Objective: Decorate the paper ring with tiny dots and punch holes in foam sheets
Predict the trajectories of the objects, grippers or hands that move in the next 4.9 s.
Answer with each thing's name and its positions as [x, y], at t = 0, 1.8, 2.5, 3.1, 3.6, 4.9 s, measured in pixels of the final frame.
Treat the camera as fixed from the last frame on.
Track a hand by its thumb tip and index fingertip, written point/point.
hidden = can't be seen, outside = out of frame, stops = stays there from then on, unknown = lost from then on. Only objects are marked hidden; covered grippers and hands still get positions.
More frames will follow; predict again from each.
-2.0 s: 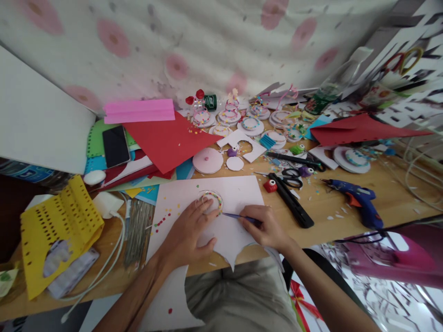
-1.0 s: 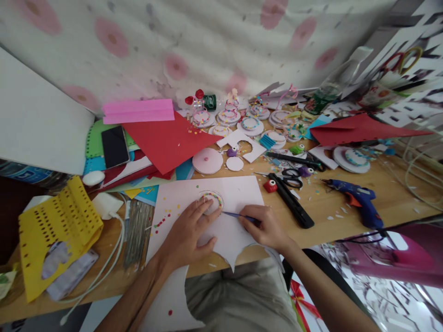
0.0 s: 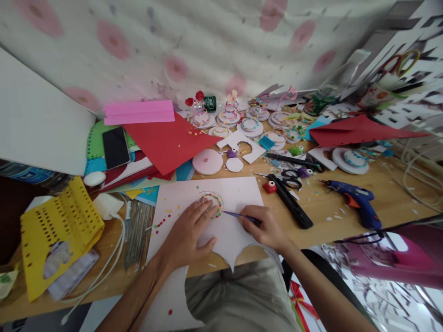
blue tweezers: [242, 217] [220, 238] [190, 239] [193, 235] [218, 229] [192, 236]
left hand: [211, 235]/[219, 208] outside [151, 262]/[151, 247] [155, 273]/[144, 299] [162, 273]/[139, 299] [148, 283]/[140, 316]
right hand: [240, 218]/[246, 228] [216, 248]/[216, 241] [188, 241]/[189, 238] [190, 237]/[191, 238] [212, 231]/[213, 232] [190, 235]/[190, 237]

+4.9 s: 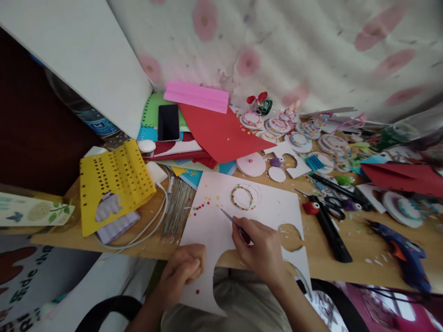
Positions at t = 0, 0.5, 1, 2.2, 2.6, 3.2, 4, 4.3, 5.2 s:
blue tweezers: [237, 226] [221, 221] [226, 220] [226, 221] [217, 219] [279, 264] [333, 298] [330, 299] [323, 296]
tiny red paper dot: hidden hidden hidden hidden hidden [251, 236] [281, 257] [279, 259] [276, 261]
left hand: [201, 255]/[183, 281] [199, 258]/[189, 288] [201, 256]/[182, 284] [201, 255]/[183, 283] [200, 254]/[187, 282] [248, 238]/[250, 239] [276, 256]/[291, 266] [276, 258]/[295, 271] [271, 261]/[298, 269]
right hand: [237, 225]/[232, 227] [221, 220]/[221, 229] [225, 220]/[222, 224] [226, 220]/[225, 228] [217, 217]/[215, 225] [274, 263]/[270, 257] [322, 293]/[316, 292] [319, 296]/[314, 297] [312, 293]/[308, 296]

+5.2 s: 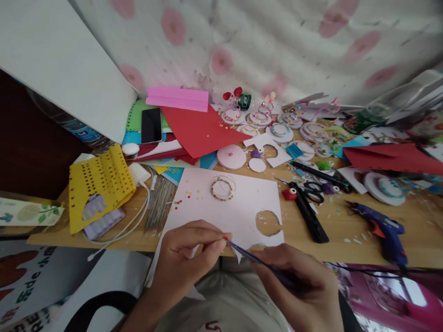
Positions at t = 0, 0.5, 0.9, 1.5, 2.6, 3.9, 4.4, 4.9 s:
blue tweezers: [264, 266] [239, 250] [218, 261] [224, 283] [239, 299] [239, 281] [234, 259] [235, 246]
blue hot glue gun: [383, 226] [383, 226] [383, 226] [373, 227] [339, 244] [325, 229] [334, 202] [367, 215]
tiny red paper dot: [226, 239] [217, 219] [206, 217] [235, 232] [251, 247] [253, 233] [241, 222] [234, 209]
left hand: [222, 239]/[237, 242] [230, 229]/[232, 248] [213, 229]/[210, 250] [233, 244]/[221, 266] [246, 264]/[230, 284] [250, 248]/[243, 271] [242, 235]/[237, 254] [238, 220]/[237, 238]
right hand: [255, 264]/[252, 267] [257, 249]/[247, 246] [344, 226]/[395, 242] [341, 243]/[362, 234] [324, 256]/[335, 256] [329, 253]/[326, 248] [342, 216]/[339, 215] [375, 223]/[383, 230]

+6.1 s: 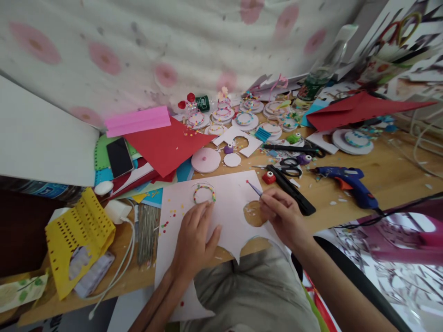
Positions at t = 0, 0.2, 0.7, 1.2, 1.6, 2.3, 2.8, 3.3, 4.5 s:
blue tweezers: [264, 197] [253, 192] [241, 211] stops
tiny red paper dot: [247, 182] [235, 179] [222, 208] stops
left hand: [217, 226]/[217, 204] [217, 222]/[212, 195] [210, 222]/[216, 204] stops
right hand: [263, 195]/[265, 204] [249, 190]/[253, 195] [238, 211]/[244, 218] stops

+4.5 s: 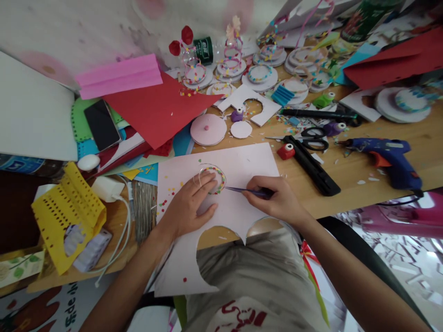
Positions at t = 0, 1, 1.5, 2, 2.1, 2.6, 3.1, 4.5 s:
blue tweezers: [248, 191] [247, 191] [253, 188] [275, 176] [281, 176] [208, 243] [177, 227] [170, 237]
tiny green paper dot: hidden hidden hidden hidden hidden hidden [146, 221] [130, 227]
left hand: [213, 204]/[220, 183] [214, 204]/[220, 183] [213, 206]/[219, 179] [138, 224]/[137, 231] [119, 234]/[113, 257] [155, 230]/[150, 254] [141, 230]/[145, 254] [130, 228]/[145, 223]
right hand: [244, 193]/[251, 199] [243, 192]/[248, 199] [247, 188]/[255, 195] [271, 178]/[272, 180] [277, 181]/[280, 181] [210, 242]/[212, 254] [176, 226]/[182, 235] [167, 237]/[171, 252]

